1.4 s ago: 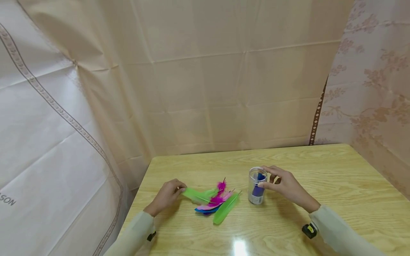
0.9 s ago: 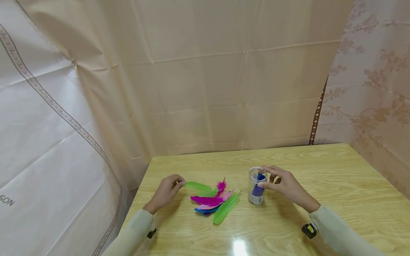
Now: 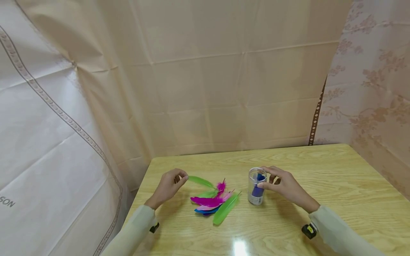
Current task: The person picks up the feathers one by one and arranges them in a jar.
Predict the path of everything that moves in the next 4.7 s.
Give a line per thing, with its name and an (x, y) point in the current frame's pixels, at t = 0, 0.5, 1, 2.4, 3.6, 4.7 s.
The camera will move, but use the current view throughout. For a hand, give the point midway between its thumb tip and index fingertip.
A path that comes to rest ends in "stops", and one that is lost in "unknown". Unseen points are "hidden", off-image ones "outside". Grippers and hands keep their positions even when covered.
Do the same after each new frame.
broad green feather: (201, 181) (204, 176) (207, 172) (220, 161) (239, 160) (250, 167)
left hand: (189, 177) (190, 172) (194, 169) (205, 158) (224, 155) (239, 158)

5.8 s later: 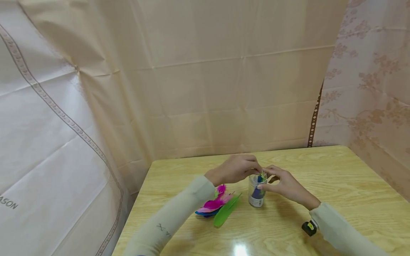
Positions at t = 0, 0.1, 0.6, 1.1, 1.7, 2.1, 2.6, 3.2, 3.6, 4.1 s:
broad green feather: (263, 180) (261, 178) (259, 178) (263, 185) (261, 192) stops
left hand: (259, 173) (260, 171) (257, 165) (264, 178) (265, 180) (258, 173) (238, 175) (219, 182) (209, 186) (198, 194)

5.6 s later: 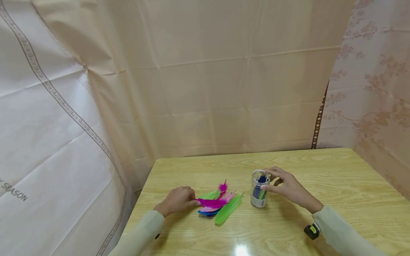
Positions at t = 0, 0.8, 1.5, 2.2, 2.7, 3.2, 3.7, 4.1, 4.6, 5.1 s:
magenta feather: (211, 203) (206, 201) (209, 201) (206, 193) (205, 187) (205, 181) (206, 177) (209, 175) (216, 170) (218, 167)
left hand: (198, 203) (193, 197) (197, 195) (196, 184) (195, 178) (197, 173) (198, 168) (201, 165) (206, 160) (209, 157)

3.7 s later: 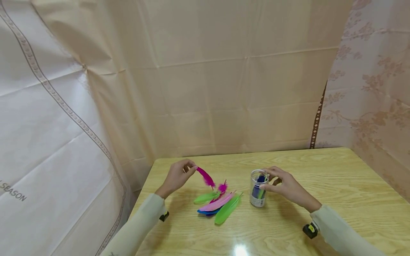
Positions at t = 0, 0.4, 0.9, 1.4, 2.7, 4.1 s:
magenta feather: (206, 176) (210, 174) (216, 169) (218, 166) (234, 159) (253, 167)
left hand: (198, 168) (200, 164) (206, 160) (209, 157) (223, 149) (242, 156)

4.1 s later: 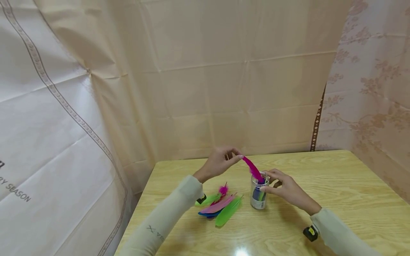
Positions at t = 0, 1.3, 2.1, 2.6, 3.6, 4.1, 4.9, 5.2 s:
magenta feather: (253, 169) (257, 189) stops
left hand: (243, 158) (257, 176) (250, 173) (236, 176) (207, 186) (199, 191) (196, 200) (197, 202)

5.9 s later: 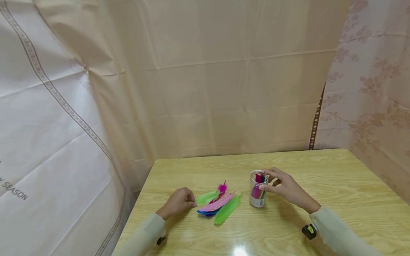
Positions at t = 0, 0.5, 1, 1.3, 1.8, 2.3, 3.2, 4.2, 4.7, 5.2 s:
slender green feather: (206, 198) (207, 197) (208, 197) (207, 196) (206, 194) (205, 186) (207, 178) (213, 170) (217, 167) (221, 166)
left hand: (196, 204) (197, 201) (198, 202) (197, 197) (196, 193) (195, 186) (196, 176) (201, 167) (205, 165) (209, 162)

